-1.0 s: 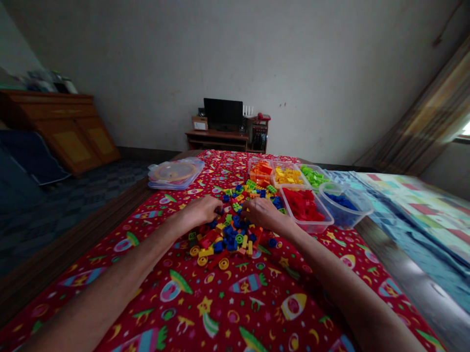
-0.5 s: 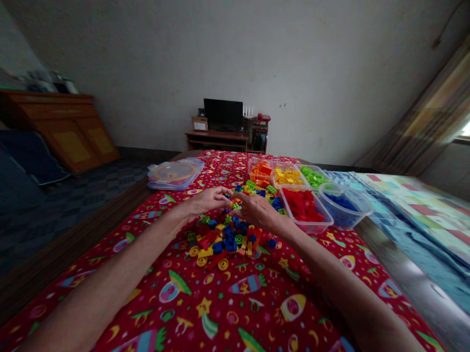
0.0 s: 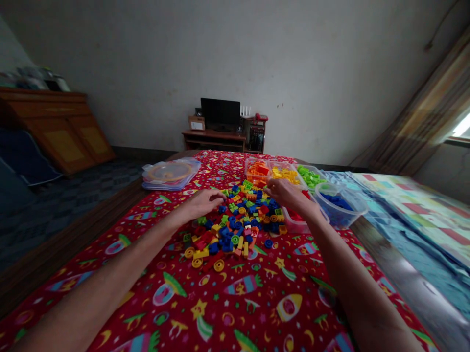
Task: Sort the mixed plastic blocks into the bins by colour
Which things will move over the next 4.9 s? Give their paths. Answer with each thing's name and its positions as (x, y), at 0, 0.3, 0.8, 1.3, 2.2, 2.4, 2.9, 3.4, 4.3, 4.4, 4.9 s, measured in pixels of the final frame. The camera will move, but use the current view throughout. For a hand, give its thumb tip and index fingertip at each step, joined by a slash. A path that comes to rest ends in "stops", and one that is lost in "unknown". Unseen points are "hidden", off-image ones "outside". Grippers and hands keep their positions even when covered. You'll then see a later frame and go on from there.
left hand: (223, 200)/(225, 201) (220, 201)/(224, 202) (211, 202)/(213, 199) (208, 203)/(212, 205) (205, 201)/(211, 205) (205, 202)/(211, 204) (204, 202)/(211, 205) (205, 202)/(212, 205) (199, 204)/(210, 203) stops
right hand: (266, 188)/(270, 193) (282, 165)/(285, 167) (216, 250)/(211, 239) (283, 160)/(280, 161) (295, 177)/(294, 176) (292, 172)/(293, 171) (265, 159)/(263, 161) (186, 299)/(175, 285) (178, 281)/(178, 271) (177, 262)/(178, 256) (240, 205)/(239, 207)

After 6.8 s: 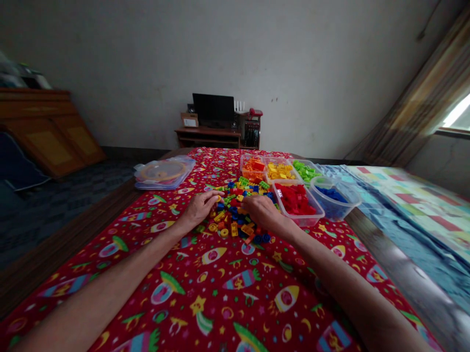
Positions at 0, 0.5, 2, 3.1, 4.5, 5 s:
small yellow block: hidden hidden hidden hidden (243, 203) (271, 159)
left hand: (219, 196)/(224, 196) (225, 204)/(226, 203) (225, 206)/(229, 209) (225, 206)/(230, 208) (232, 201)/(227, 212) (220, 222)/(226, 217)
right hand: (246, 207)/(246, 212) (254, 196)/(248, 194) (266, 209)/(253, 205) (263, 197)/(258, 201) (244, 207)/(250, 215) (269, 158)/(270, 154)

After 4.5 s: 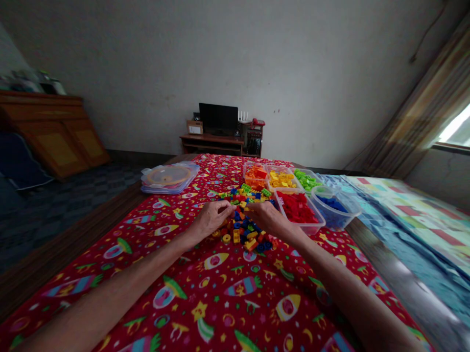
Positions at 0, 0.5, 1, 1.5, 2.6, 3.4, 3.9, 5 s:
small yellow block: (247, 209) (274, 168) hidden hidden hidden hidden hidden hidden
yellow plastic block: hidden hidden hidden hidden (234, 227) (270, 176) hidden hidden
left hand: (236, 207)/(230, 218) (223, 227)/(229, 223) (220, 211)/(227, 210) (225, 211)/(228, 202) (219, 213)/(222, 214) (215, 222)/(216, 220) (217, 222)/(217, 220) (230, 212)/(227, 207)
right hand: (248, 214)/(253, 222) (272, 167)/(273, 163) (232, 221)/(232, 225) (241, 224)/(234, 226) (234, 234)/(236, 233) (266, 180)/(264, 180) (262, 187)/(260, 191) (243, 210)/(235, 210)

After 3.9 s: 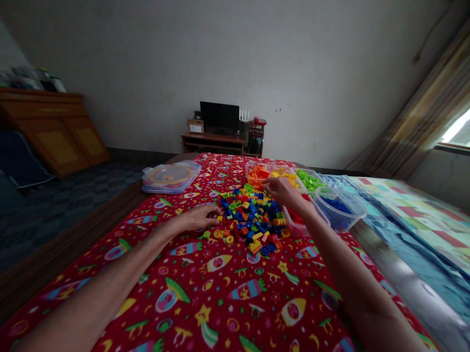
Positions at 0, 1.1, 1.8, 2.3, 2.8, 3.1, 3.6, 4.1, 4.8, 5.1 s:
small yellow block: hidden (229, 207) (236, 205) (279, 165) hidden hidden hidden hidden hidden hidden
blue plastic block: hidden hidden hidden hidden hidden hidden hidden (226, 210) (232, 203) (267, 189)
left hand: (220, 222)/(219, 220) (233, 212)/(230, 207) (237, 206)/(233, 216) (226, 205)/(226, 214) (226, 206)/(227, 214) (225, 206)/(226, 214) (225, 206)/(227, 211) (230, 215)/(231, 204) (240, 207)/(239, 198) (236, 204)/(240, 202)
right hand: (266, 187)/(264, 192) (247, 211)/(238, 210) (242, 208)/(241, 210) (279, 167)/(279, 165) (259, 199)/(257, 201) (211, 270)/(211, 262) (253, 210)/(247, 210) (239, 225)/(235, 225) (241, 218)/(234, 206) (266, 194)/(259, 189)

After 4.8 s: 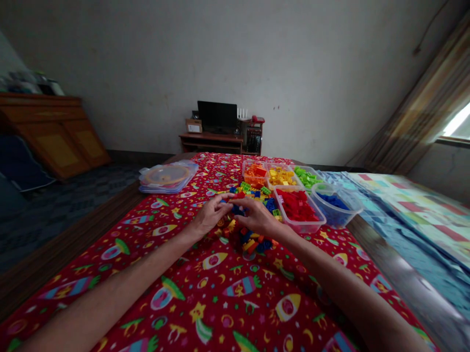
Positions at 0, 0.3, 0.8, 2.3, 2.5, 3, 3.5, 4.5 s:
blue plastic block: (226, 201) (261, 187) hidden hidden hidden hidden hidden hidden
blue plastic block: hidden hidden hidden (243, 208) (237, 211) (235, 204) (307, 172) hidden
left hand: (234, 205)/(234, 197) (230, 202)/(235, 200) (204, 237)/(213, 222) (239, 221)/(240, 208) (237, 218)/(238, 211) (237, 207)/(238, 207) (251, 238)/(260, 226) (243, 225)/(243, 223)
right hand: (236, 216)/(229, 204) (260, 191)/(253, 186) unknown

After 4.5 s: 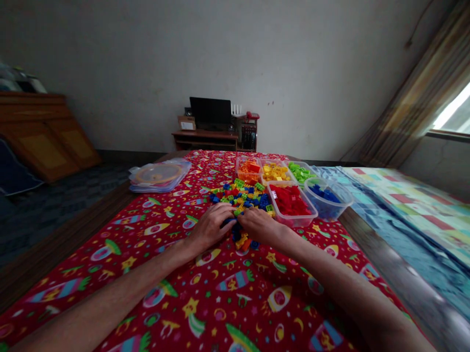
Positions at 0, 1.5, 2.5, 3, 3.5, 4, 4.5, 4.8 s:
left hand: (235, 222)/(236, 220) (243, 232)/(245, 215) (235, 224)/(233, 225) (227, 219)/(231, 215) (224, 220)/(230, 214) (251, 251)/(267, 241) (234, 226)/(242, 219) (226, 212)/(229, 207)
right hand: (245, 226)/(241, 225) (330, 181)/(329, 180) (243, 226)/(244, 223) (244, 225)/(239, 225) (257, 197)/(259, 199) (326, 173)/(327, 172) (273, 191)/(270, 197) (248, 220)/(246, 222)

